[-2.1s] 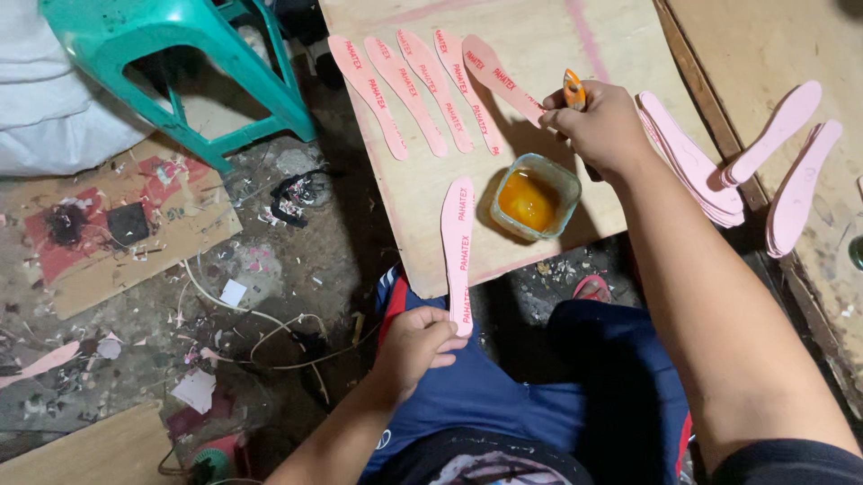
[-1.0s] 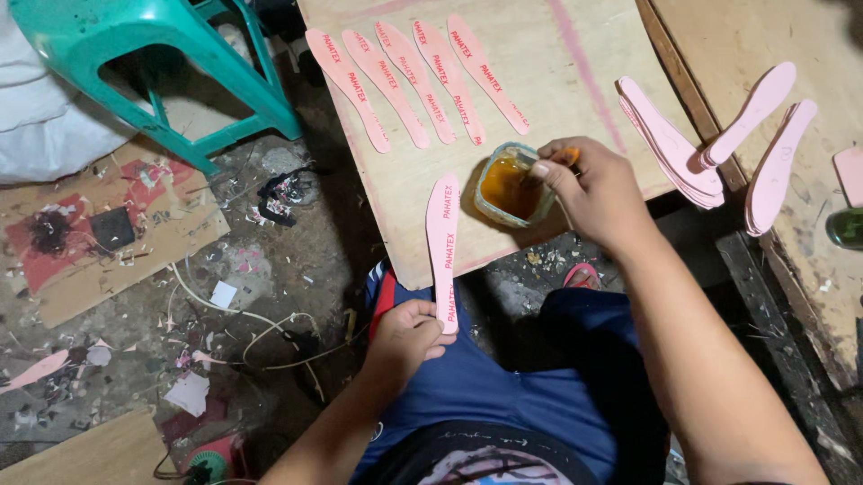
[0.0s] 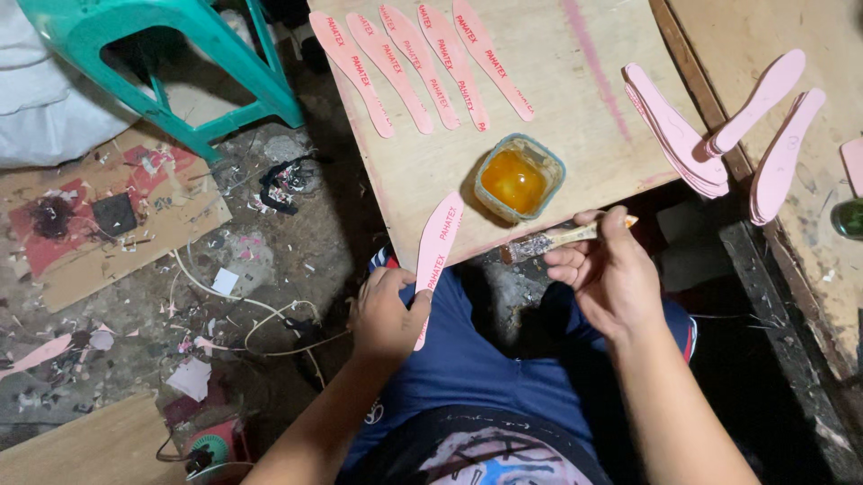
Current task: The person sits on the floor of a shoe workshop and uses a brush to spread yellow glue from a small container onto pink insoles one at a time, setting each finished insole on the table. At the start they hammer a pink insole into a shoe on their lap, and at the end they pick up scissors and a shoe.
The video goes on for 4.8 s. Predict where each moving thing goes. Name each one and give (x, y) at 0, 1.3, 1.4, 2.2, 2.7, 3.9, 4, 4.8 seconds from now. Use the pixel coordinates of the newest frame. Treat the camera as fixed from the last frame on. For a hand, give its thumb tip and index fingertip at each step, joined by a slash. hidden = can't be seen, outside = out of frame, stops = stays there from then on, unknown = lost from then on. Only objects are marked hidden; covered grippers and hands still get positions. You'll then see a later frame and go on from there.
orange-handled glue brush: (566, 237) (603, 335) (545, 360) (509, 261) (491, 277) (485, 287) (474, 323) (471, 360)
pink printed insole: (433, 267) (474, 324) (472, 325) (446, 287) (445, 282) (451, 273) stops
left hand: (425, 292)/(411, 278) (469, 349)/(490, 290) (466, 350)/(489, 292) (430, 335)/(438, 304) (426, 334)/(436, 305) (434, 322)/(442, 301) (434, 317)/(442, 298) (433, 309)/(442, 294)
right hand: (617, 213)/(580, 218) (551, 307)/(561, 289) (520, 330)/(528, 313) (492, 273)/(494, 259) (473, 285)/(473, 273) (465, 296)/(460, 278) (462, 316)/(459, 299) (460, 370)/(448, 351)

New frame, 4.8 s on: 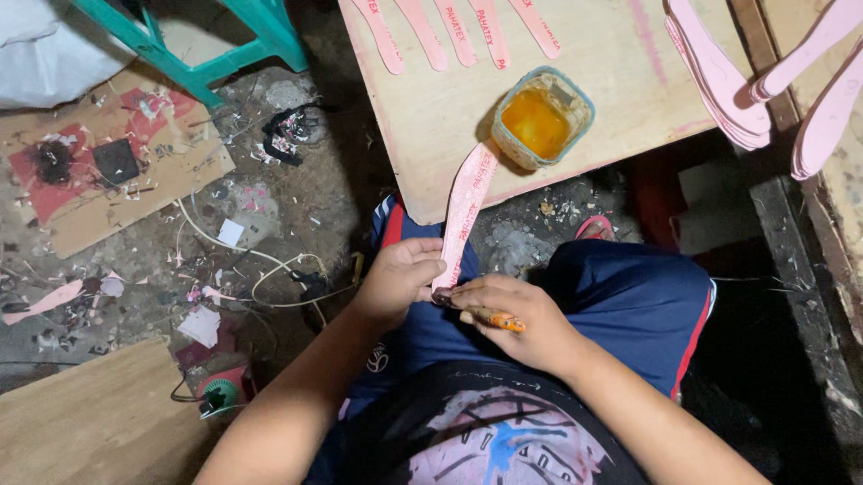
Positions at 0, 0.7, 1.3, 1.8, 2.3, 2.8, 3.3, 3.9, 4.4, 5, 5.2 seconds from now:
orange-handled glue brush: (480, 313) (510, 323) (525, 359) (624, 223) (678, 192) (583, 265) (559, 276) (551, 327) (578, 325) (548, 272) (590, 227)
pink printed insole: (464, 221) (436, 186) (419, 162) (506, 241) (495, 250) (493, 235) (510, 213) (449, 157) (422, 158) (459, 172) (498, 119)
pink printed insole: hidden hidden hidden hidden hidden hidden hidden hidden hidden (445, 216) (440, 194)
left hand: (440, 262)/(450, 247) (431, 251)/(434, 230) (438, 240)/(431, 218) (467, 311)/(484, 229) (452, 309)/(474, 233) (458, 299)/(471, 214) (479, 287)/(482, 199) (457, 244)/(438, 173) (444, 235)/(423, 170) (473, 246)/(450, 192) (463, 244)/(443, 201)
right hand: (469, 322)/(456, 303) (490, 333)/(482, 311) (502, 351)/(498, 331) (571, 232)/(584, 211) (613, 188)/(632, 167) (551, 257)/(563, 240) (533, 281)/(533, 253) (528, 323)/(520, 306) (531, 315)/(530, 302) (517, 279)/(509, 277) (553, 233)/(543, 236)

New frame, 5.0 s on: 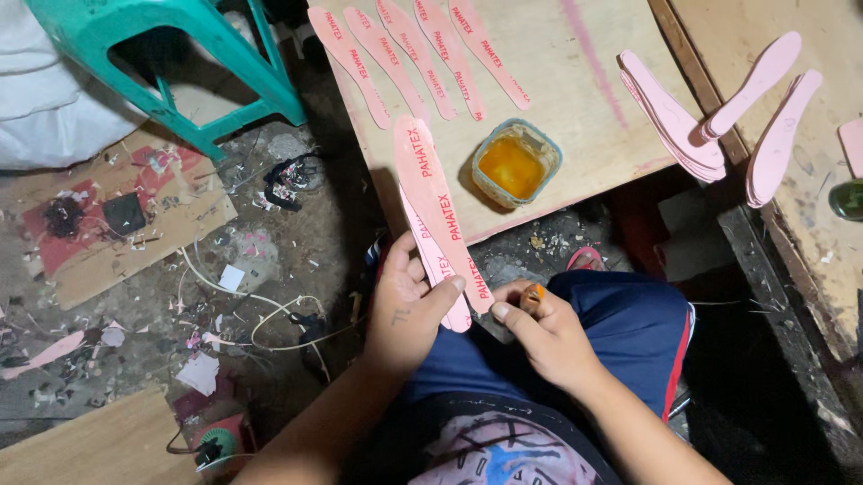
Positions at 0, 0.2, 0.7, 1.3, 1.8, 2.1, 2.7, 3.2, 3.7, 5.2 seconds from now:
orange-handled glue brush: (530, 302) (565, 258) (603, 97) (601, 78) (538, 165) (584, 175) (555, 284) (584, 271) (551, 158) (473, 237)
pink printed insole: (440, 213) (472, 161) (538, 37) (526, 48) stops
pink printed insole: (430, 253) (425, 233) (383, 275) (387, 264) (395, 283) (405, 299) (448, 313) (434, 317) (435, 273) (440, 262)
left hand: (456, 280)/(433, 231) (448, 279)/(428, 240) (396, 309)/(398, 282) (400, 297)/(410, 291) (397, 300)/(406, 252) (407, 304)/(420, 252) (448, 332)/(468, 264) (433, 327)/(463, 275) (426, 257)/(447, 247) (434, 325)/(435, 318)
right hand: (501, 310)/(494, 308) (531, 265)/(523, 268) (576, 109)/(575, 118) (581, 87)/(584, 92) (522, 165)/(530, 144) (568, 182)/(566, 165) (513, 282)/(518, 259) (536, 262)/(542, 243) (542, 168)/(545, 152) (474, 246)/(471, 232)

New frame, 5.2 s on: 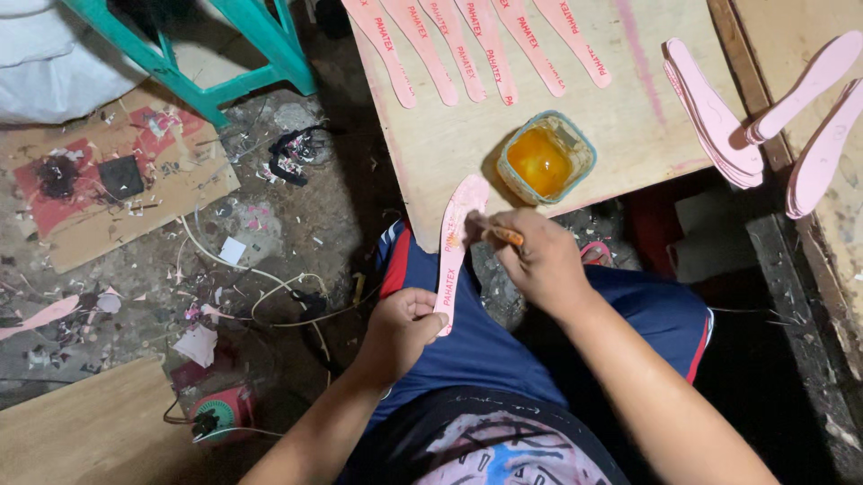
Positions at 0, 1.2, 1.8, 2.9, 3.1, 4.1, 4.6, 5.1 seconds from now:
orange-handled glue brush: (495, 230) (476, 230) (479, 279) (495, 315) (498, 334) (570, 318) (538, 304) (491, 244)
pink printed insole: (454, 252) (459, 242) (460, 243) (456, 223) (438, 226) (454, 207) (457, 266) (447, 283)
left hand: (444, 317)/(445, 310) (450, 312)/(449, 301) (450, 311)/(450, 301) (437, 277)/(447, 279) (439, 277)/(444, 278) (460, 292)/(458, 290) (448, 314)/(452, 317) (439, 334)/(441, 340)
right hand: (495, 240)/(493, 226) (473, 241)/(471, 229) (477, 287)/(479, 272) (491, 329)/(482, 305) (501, 349)/(485, 331) (561, 327)/(568, 310) (528, 314)/(534, 302) (484, 247)/(491, 239)

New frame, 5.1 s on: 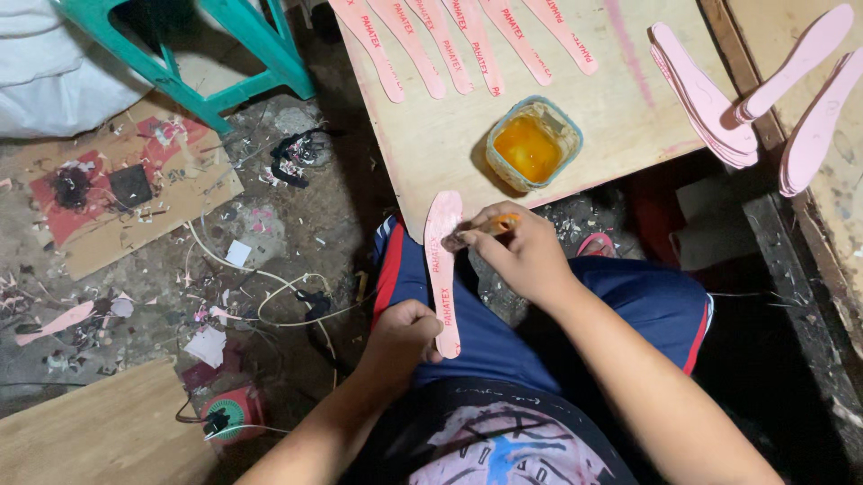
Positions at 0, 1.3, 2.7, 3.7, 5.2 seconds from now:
orange-handled glue brush: (481, 230) (529, 275) (582, 132) (535, 317) (564, 132)
pink printed insole: (441, 272) (404, 242) (594, 10) stops
plain pink insole: hidden (435, 223) (407, 282) (446, 312) (445, 261)
left hand: (436, 323)/(439, 330) (449, 281)/(448, 265) (411, 292)/(426, 248) (445, 337)/(477, 245) (418, 274)/(437, 260)
right hand: (475, 234)/(481, 226) (498, 283)/(499, 284) (584, 133)/(579, 127) (506, 305)/(510, 280) (553, 143)/(562, 126)

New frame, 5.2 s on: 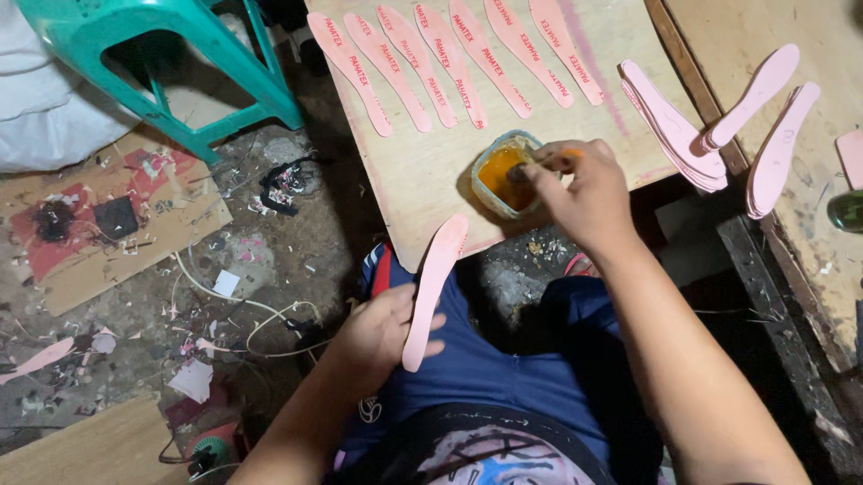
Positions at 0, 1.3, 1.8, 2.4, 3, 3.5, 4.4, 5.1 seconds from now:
orange-handled glue brush: (542, 164) (461, 272) (467, 248) (540, 173) (484, 254) (452, 288) (509, 353) (552, 366)
plain pink insole: (433, 290) (436, 263) (438, 263) (428, 259) (436, 254) (434, 250) (415, 230) (404, 221)
left hand: (406, 303)/(425, 288) (409, 325)/(418, 313) (411, 326)/(421, 310) (390, 318)/(397, 308) (418, 327)/(421, 311) (423, 326)/(425, 319) (438, 308)/(442, 307) (436, 306)/(438, 307)
right hand: (533, 174)/(540, 158) (460, 272)/(465, 262) (455, 265)/(459, 254) (529, 181)/(539, 168) (481, 260)/(483, 244) (449, 298)/(448, 286) (507, 371)/(498, 357) (536, 377)/(536, 362)

